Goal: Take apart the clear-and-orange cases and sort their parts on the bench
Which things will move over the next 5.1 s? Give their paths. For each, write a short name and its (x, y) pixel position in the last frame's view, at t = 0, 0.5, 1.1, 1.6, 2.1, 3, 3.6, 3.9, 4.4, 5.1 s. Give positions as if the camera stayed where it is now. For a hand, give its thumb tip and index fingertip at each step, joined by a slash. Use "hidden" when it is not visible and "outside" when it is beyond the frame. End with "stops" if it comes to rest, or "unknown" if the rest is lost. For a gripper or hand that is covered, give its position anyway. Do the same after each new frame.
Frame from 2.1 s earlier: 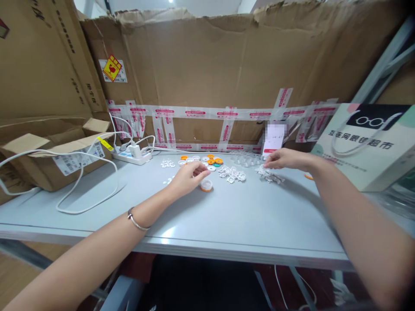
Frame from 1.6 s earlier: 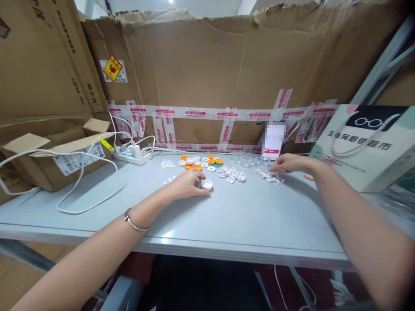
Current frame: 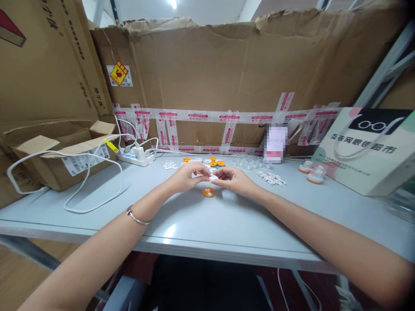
white round disc insert: (213, 178) (193, 166) hidden hidden hidden hidden hidden hidden hidden hidden
left hand: (211, 179)/(211, 179) (189, 166)/(191, 169) (197, 167)/(200, 169) (208, 190)/(209, 190) (207, 188)/(206, 193) (173, 183)/(175, 185) (179, 184)/(179, 188) (209, 187)/(212, 189) (207, 196)/(207, 185) (211, 195)/(207, 189)
right hand: (212, 182)/(210, 178) (212, 185)/(212, 178) (210, 198)/(209, 185) (209, 198)/(208, 187) (208, 195)/(209, 192) (209, 195)/(209, 191) (209, 195)/(208, 189) (209, 195)/(209, 192) (210, 195)/(207, 184) (208, 194)/(210, 191)

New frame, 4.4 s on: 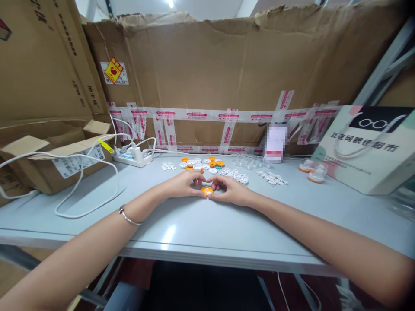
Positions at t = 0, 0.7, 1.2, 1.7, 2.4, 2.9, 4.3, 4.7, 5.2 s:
left hand: (207, 198)/(207, 186) (211, 197)/(207, 191) (212, 200)/(204, 191) (209, 194)/(203, 191) (207, 176)/(207, 177) (175, 173)/(175, 174) (205, 189)/(202, 190) stops
right hand: (210, 197)/(206, 184) (208, 196)/(210, 193) (207, 194)/(210, 193) (208, 194)/(212, 193) (209, 176)/(208, 178) (211, 174)/(212, 174) (207, 196)/(206, 191) (207, 196)/(208, 192) (208, 196)/(210, 193)

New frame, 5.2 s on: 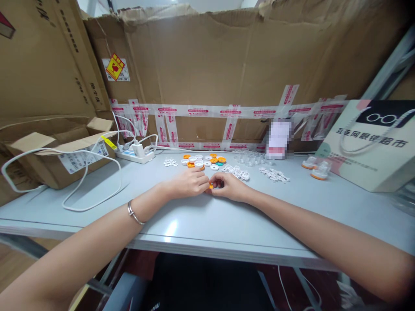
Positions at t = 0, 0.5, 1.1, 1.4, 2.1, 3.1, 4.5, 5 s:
orange round case lid: (209, 187) (208, 187) (207, 187) (209, 179) (216, 155) (214, 155) hidden hidden
left hand: (207, 185)/(201, 187) (208, 183)/(202, 185) (152, 171)/(153, 173) (153, 172)/(155, 174) (205, 190)/(209, 191) (186, 160)/(187, 162) (166, 161)/(167, 162) (166, 160)/(167, 162)
right hand: (209, 191)/(211, 189) (209, 192)/(210, 188) (208, 192)/(207, 187) (209, 183)/(209, 177) (217, 158)/(219, 155) (214, 157)/(217, 155) (297, 157)/(304, 153) (317, 167)/(323, 163)

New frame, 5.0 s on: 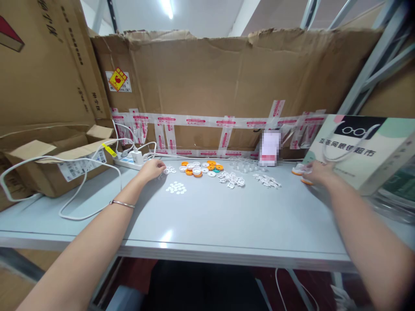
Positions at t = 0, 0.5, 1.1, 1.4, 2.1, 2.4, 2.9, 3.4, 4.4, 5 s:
orange case lid with white disc: (307, 180) (290, 186) (213, 197) (213, 200) (215, 205) (214, 203) (213, 203) (212, 200) (210, 199) (210, 191)
clear plastic cup: hidden (292, 179) (214, 188) (213, 194) (214, 196) (214, 194) (214, 195) (213, 193) (212, 192) (211, 190)
left hand: (165, 167)/(165, 169) (163, 166)/(163, 168) (209, 200)/(207, 184) (220, 211)/(206, 203) (214, 208)/(204, 207) (213, 206)/(203, 205) (211, 208)/(204, 207) (213, 206)/(204, 206) (212, 206)/(203, 207) (211, 203)/(207, 200)
right hand: (303, 173)/(309, 170) (285, 183)/(287, 181) (205, 196)/(217, 191) (205, 201)/(219, 196) (204, 201)/(212, 195) (205, 200)/(211, 189) (209, 203)/(208, 188) (206, 200)/(209, 193) (205, 201)/(210, 188) (204, 202)/(212, 188)

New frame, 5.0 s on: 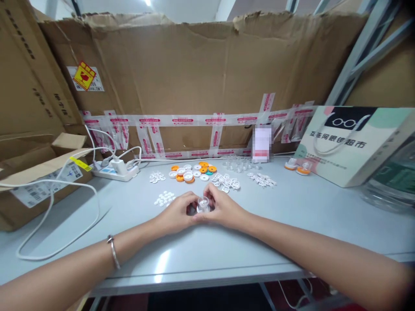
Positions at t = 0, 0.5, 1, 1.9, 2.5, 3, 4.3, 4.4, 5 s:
orange case lid with white disc: (202, 210) (199, 196) (199, 194) (200, 197) (200, 198) (200, 198) (201, 193) stops
clear plastic cup: (204, 205) (201, 192) (201, 191) (267, 151) (260, 163) hidden hidden hidden hidden
white lens basket holder: hidden hidden hidden hidden hidden (257, 159) (202, 176) (200, 179) (197, 180)
left hand: (205, 218)/(200, 213) (202, 201)/(202, 200) (200, 198)/(205, 194) (200, 203)/(204, 198) (201, 204)/(206, 198) (201, 204)/(206, 198) (201, 194)/(200, 177) (200, 190)/(200, 177) (195, 184)/(200, 177)
right hand: (196, 219)/(205, 200) (196, 198)/(201, 188) (198, 196)/(201, 190) (262, 153)/(263, 150) (257, 168)/(261, 161) (254, 162)/(259, 157) (198, 179)/(205, 182) (196, 182)/(203, 185) (201, 180)/(195, 180)

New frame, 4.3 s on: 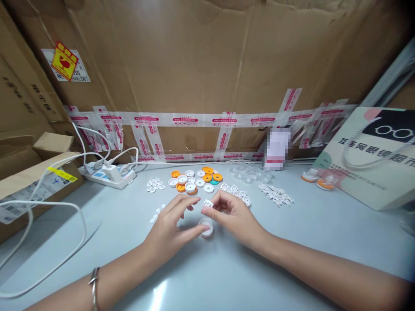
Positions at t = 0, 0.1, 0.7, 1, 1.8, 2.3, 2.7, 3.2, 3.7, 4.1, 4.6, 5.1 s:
white lens basket holder: (208, 204) (204, 209) (201, 210) (204, 205) (210, 194) (205, 195) (204, 198) (198, 187) (199, 187) (202, 192) (203, 191) (203, 197)
left hand: (206, 229)/(204, 203) (204, 224)/(205, 205) (199, 215)/(205, 207) (197, 208)/(209, 201) (201, 198)/(215, 193) (203, 201)/(209, 193) (203, 202)/(207, 196) (197, 193)/(203, 183) (199, 193)/(202, 183) (201, 197)/(203, 193) (200, 200)/(204, 191) (197, 200)/(205, 195)
right hand: (202, 210)/(211, 212) (200, 215)/(209, 216) (206, 214)/(198, 209) (206, 203)/(198, 199) (209, 194)/(204, 186) (203, 190)/(207, 192) (205, 190)/(214, 194) (231, 192)/(232, 194) (235, 198)/(239, 195) (205, 194)/(201, 195) (205, 194)/(209, 194) (204, 195)/(202, 192)

